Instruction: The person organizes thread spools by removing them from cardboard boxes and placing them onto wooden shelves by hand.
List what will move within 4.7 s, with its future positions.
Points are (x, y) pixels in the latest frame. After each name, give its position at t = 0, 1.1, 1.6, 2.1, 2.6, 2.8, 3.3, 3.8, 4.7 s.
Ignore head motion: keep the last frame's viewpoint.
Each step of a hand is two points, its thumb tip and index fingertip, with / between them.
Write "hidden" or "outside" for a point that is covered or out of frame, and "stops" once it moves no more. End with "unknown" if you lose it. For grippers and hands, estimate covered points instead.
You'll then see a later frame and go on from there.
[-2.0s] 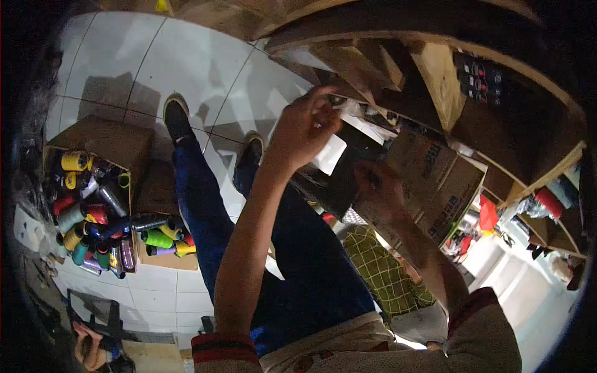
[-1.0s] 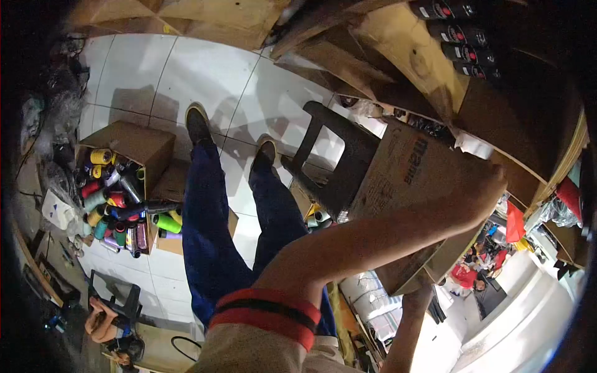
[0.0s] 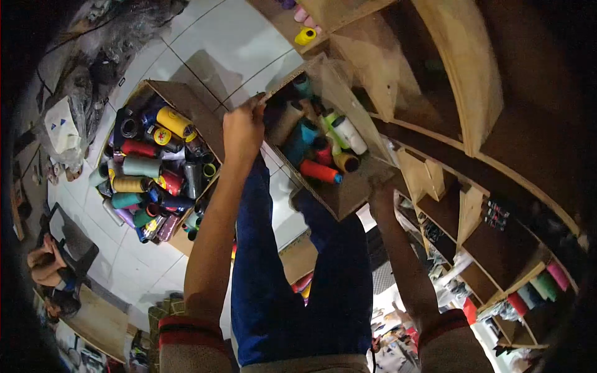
small open cardboard box: (322, 135) (295, 99) stops
white thread spool: (350, 135) (319, 92) (311, 99) (306, 95) (296, 93) (293, 95) (299, 98) (354, 98) (400, 41)
large cream thread spool: hidden (277, 96) (277, 96) (277, 96) (277, 96) (277, 96) (277, 96) (295, 101) (340, 116)
left hand: (262, 105)/(261, 103) (326, 139)/(316, 123) (308, 117)/(301, 110) (314, 104)/(303, 101) (301, 98)/(292, 100) (298, 100)/(292, 101) (304, 104)/(303, 104) (289, 93)/(284, 84) (328, 118)/(324, 117)
right hand: (370, 178)/(369, 176) (325, 104)/(329, 101) (309, 109)/(319, 103) (316, 94)/(318, 96) (335, 73)/(331, 80) (335, 80)/(336, 78) (312, 106)/(318, 102) (366, 111)/(374, 103) (412, 49)/(422, 52)

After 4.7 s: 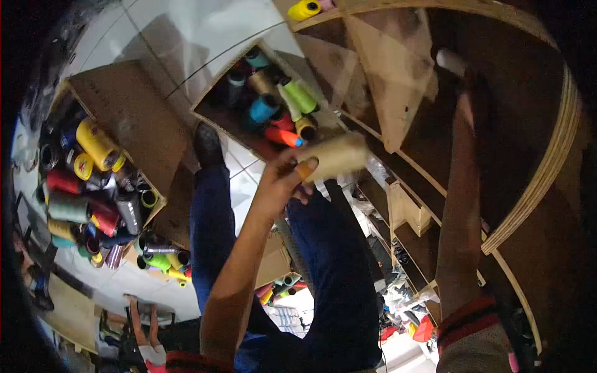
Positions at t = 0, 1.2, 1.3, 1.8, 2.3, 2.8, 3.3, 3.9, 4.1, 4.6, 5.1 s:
white thread spool: (452, 62) (468, 77) stops
large cream thread spool: (333, 157) (334, 129) (335, 129) (271, 119) (235, 118) (240, 115) (244, 113) (250, 114) (254, 113) (291, 120) (284, 114)
large blue thread spool: (263, 108) (263, 108) (263, 108) (260, 112) (257, 117) (253, 122) (201, 136) (207, 136) (209, 136) (242, 141) (236, 139)
mustard thread spool: (306, 129) hidden hidden hidden hidden hidden (305, 127) (304, 147) (403, 107) hidden hidden
left hand: (314, 162)/(308, 150) (316, 141)/(310, 116) (317, 141)/(311, 114) (234, 107)/(258, 87) (217, 101)/(237, 87) (211, 105)/(237, 91) (160, 125)/(202, 97) (163, 124)/(200, 101) (166, 118)/(205, 94) (204, 111)/(239, 93) (197, 108)/(234, 90)
right hand: (460, 76)/(466, 81) (478, 70)/(481, 69) (477, 73)/(480, 71) (343, 111)/(340, 98) (241, 109)/(243, 89) (249, 141)/(275, 94) (294, 128)/(304, 122) (312, 144)/(314, 141) (413, 124)/(381, 103) (453, 45)/(453, 48) (450, 41)/(453, 44)

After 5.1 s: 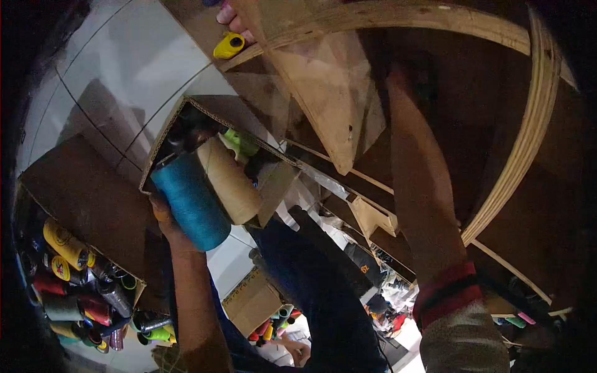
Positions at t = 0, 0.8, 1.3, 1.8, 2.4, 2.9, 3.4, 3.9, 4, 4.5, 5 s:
large cream thread spool: (229, 180) (230, 180) (233, 182) (248, 181) (381, 86) (406, 40) stops
large blue thread spool: (191, 201) (194, 200) (195, 202) (212, 198) (210, 193) (211, 191) (208, 192) (200, 174) (196, 174) (261, 182) (334, 148)
left hand: (144, 199)/(174, 162) (150, 208)/(181, 164) (153, 208)/(182, 168) (196, 201)/(208, 171) (199, 195)/(214, 162) (205, 190)/(215, 162) (199, 192)/(214, 158) (214, 178)/(204, 158) (212, 178)/(202, 159) (238, 178)/(242, 164) (203, 110)/(190, 116)
right hand: (383, 43)/(387, 45) (378, 35)/(382, 35) (375, 33)/(379, 32) (248, 193)/(244, 159) (393, 89)/(384, 77) (403, 51)/(412, 50) (389, 45)/(397, 38) (218, 207)/(226, 167) (217, 210)/(222, 173) (257, 194)/(268, 162) (343, 163)/(334, 142)

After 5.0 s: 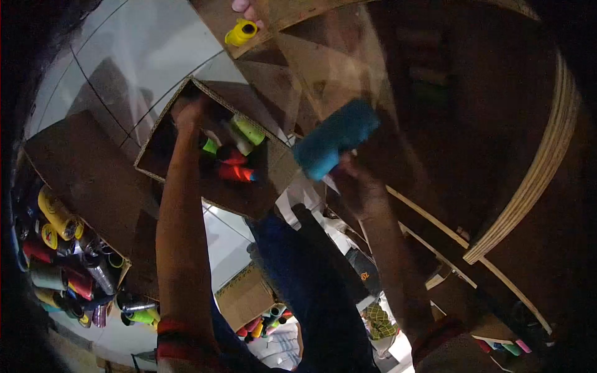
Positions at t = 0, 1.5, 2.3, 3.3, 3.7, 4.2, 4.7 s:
large blue thread spool: (337, 139) (416, 23) hidden hidden hidden hidden hidden
teal green thread spool: hidden (259, 166) (282, 154) (313, 171) (405, 53) hidden hidden
red thread spool: (231, 156) (231, 156) (231, 156) (240, 164) (265, 150) (277, 163) (260, 145)
tan thread spool: (209, 127) (209, 127) (209, 127) (201, 129) (213, 236) (269, 241) (251, 232)
left hand: (209, 95)/(197, 100) (255, 178)/(245, 168) (262, 181)/(250, 162) (229, 153)/(233, 142) (252, 192)/(231, 161) (277, 196)/(270, 187) (267, 182)/(259, 169)
right hand: (343, 153)/(338, 133) (406, 19)/(415, 21) (280, 177)/(287, 149) (314, 186)/(314, 163) (398, 61)/(396, 56) (378, 11)/(376, 16) (369, 25)/(353, 24)

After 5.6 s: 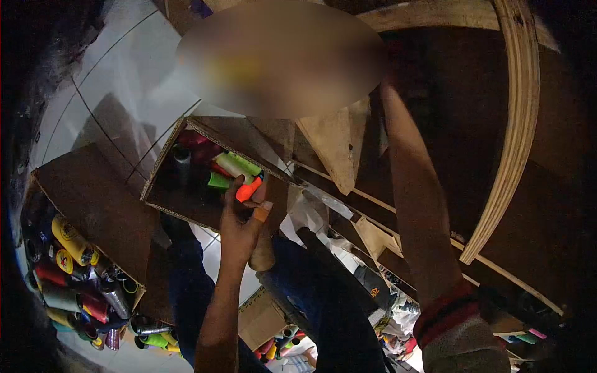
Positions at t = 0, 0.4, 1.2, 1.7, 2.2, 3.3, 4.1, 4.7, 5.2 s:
tan thread spool: (261, 247) (260, 246) (280, 232) (371, 135) (389, 71) (394, 70) stops
light lime thread spool: (245, 164) (245, 164) (245, 164) hidden hidden (275, 201) (400, 85) stops
ivory thread spool with green core: (233, 168) (233, 168) (233, 168) hidden hidden (266, 239) (299, 232) (293, 209) (358, 147)
left hand: (268, 205)/(242, 180) (268, 201)/(246, 178) (243, 189)/(247, 191) (242, 160)/(238, 142) (245, 159)/(237, 151) (254, 202)/(240, 189) (279, 206)/(282, 194) (261, 198)/(270, 186) (255, 194)/(263, 181)
right hand: (379, 52)/(375, 56) (381, 55)/(373, 56) (275, 241)/(279, 214) (372, 140)/(371, 129) (382, 94)/(387, 95) (288, 224)/(282, 191) (386, 94)/(388, 93) (365, 116)/(357, 112) (382, 155)/(387, 143)

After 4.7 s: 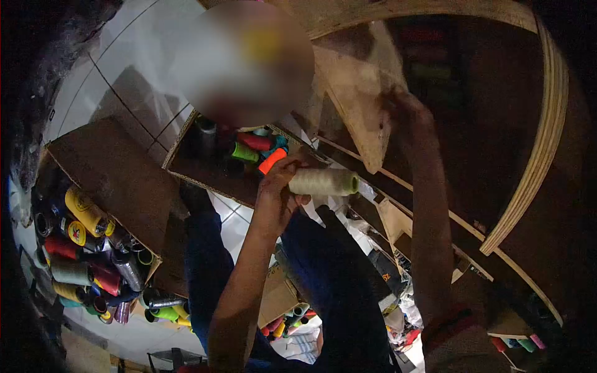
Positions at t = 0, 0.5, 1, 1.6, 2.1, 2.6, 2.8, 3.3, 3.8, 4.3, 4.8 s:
small open cardboard box: (238, 154) (238, 154) (238, 154) (238, 154) (240, 158) (227, 147) (226, 148) (239, 150) stops
ivory thread spool with green core: (323, 182) (390, 125) (438, 90) stops
bright green thread spool: (245, 153) (245, 153) (245, 153) (245, 153) (245, 153) (238, 149) (238, 148) (299, 154) (342, 161) (445, 116) (440, 106)
yellow thread spool: hidden hidden hidden hidden hidden hidden hidden (268, 164) (264, 169) stops
red thread spool: (255, 142) (255, 142) (255, 142) (255, 142) (255, 142) hidden hidden hidden (290, 173) stops
left hand: (291, 169)/(301, 158) (287, 163)/(293, 152) (282, 164)/(293, 149) (276, 161)/(291, 148) (291, 188)/(290, 178) (252, 187)/(244, 179) (251, 176)/(243, 167) (285, 177)/(269, 146) (292, 174)/(279, 150) stops
right hand: (398, 96)/(390, 91) (415, 135)/(419, 125) (449, 94)/(458, 95) (442, 96)/(450, 92) (299, 160)/(299, 140) (240, 156)/(248, 129) (236, 157)/(243, 132) (290, 150)/(285, 145) (333, 158)/(327, 143) (449, 118)/(441, 119) (448, 113)/(444, 115)

